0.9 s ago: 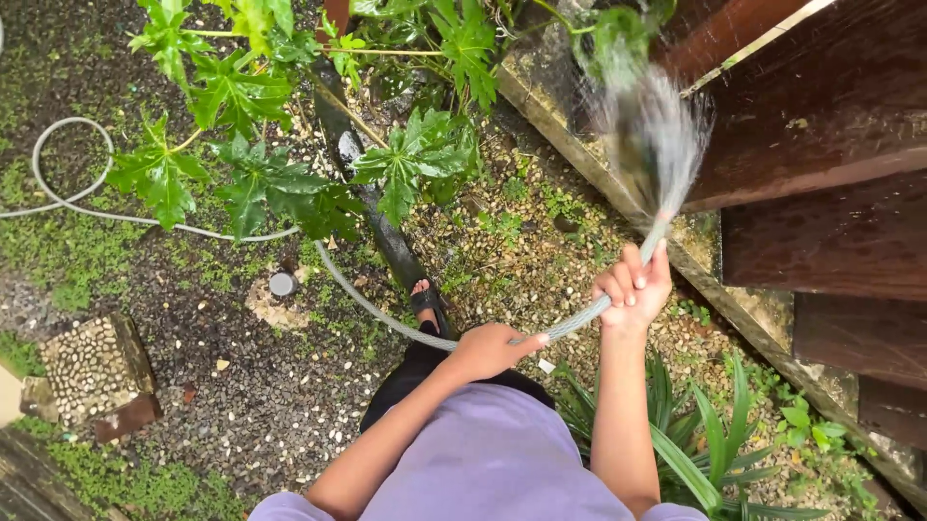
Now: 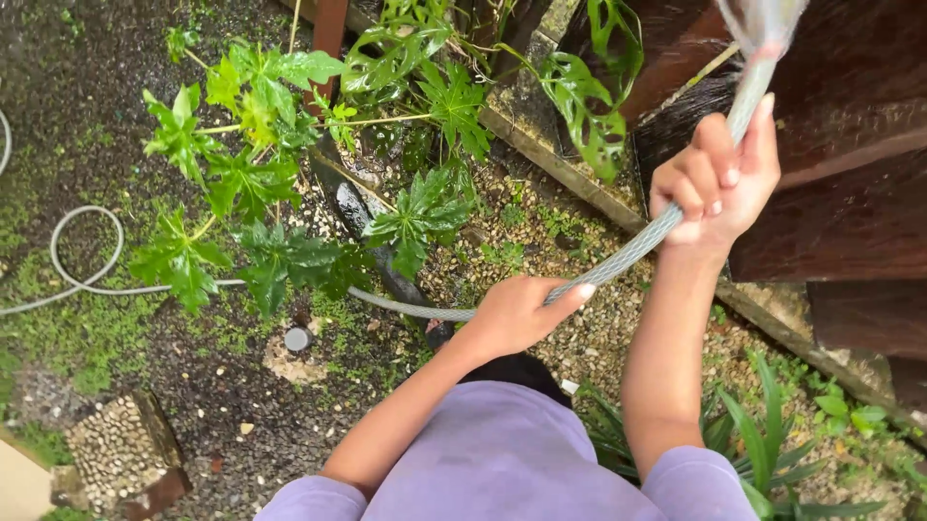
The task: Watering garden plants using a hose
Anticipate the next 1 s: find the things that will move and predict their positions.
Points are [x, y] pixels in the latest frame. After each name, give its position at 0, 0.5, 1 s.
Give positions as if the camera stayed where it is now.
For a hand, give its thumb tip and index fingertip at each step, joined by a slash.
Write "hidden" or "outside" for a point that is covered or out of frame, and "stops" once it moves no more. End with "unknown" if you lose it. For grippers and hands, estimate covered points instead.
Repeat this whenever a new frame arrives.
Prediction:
grey garden hose: [616, 263] [754, 117] [822, 13]
left hand: [588, 291]/[584, 304] [726, 162]/[665, 208] [785, 55]/[736, 121]
right hand: [767, 110]/[763, 53] outside unknown

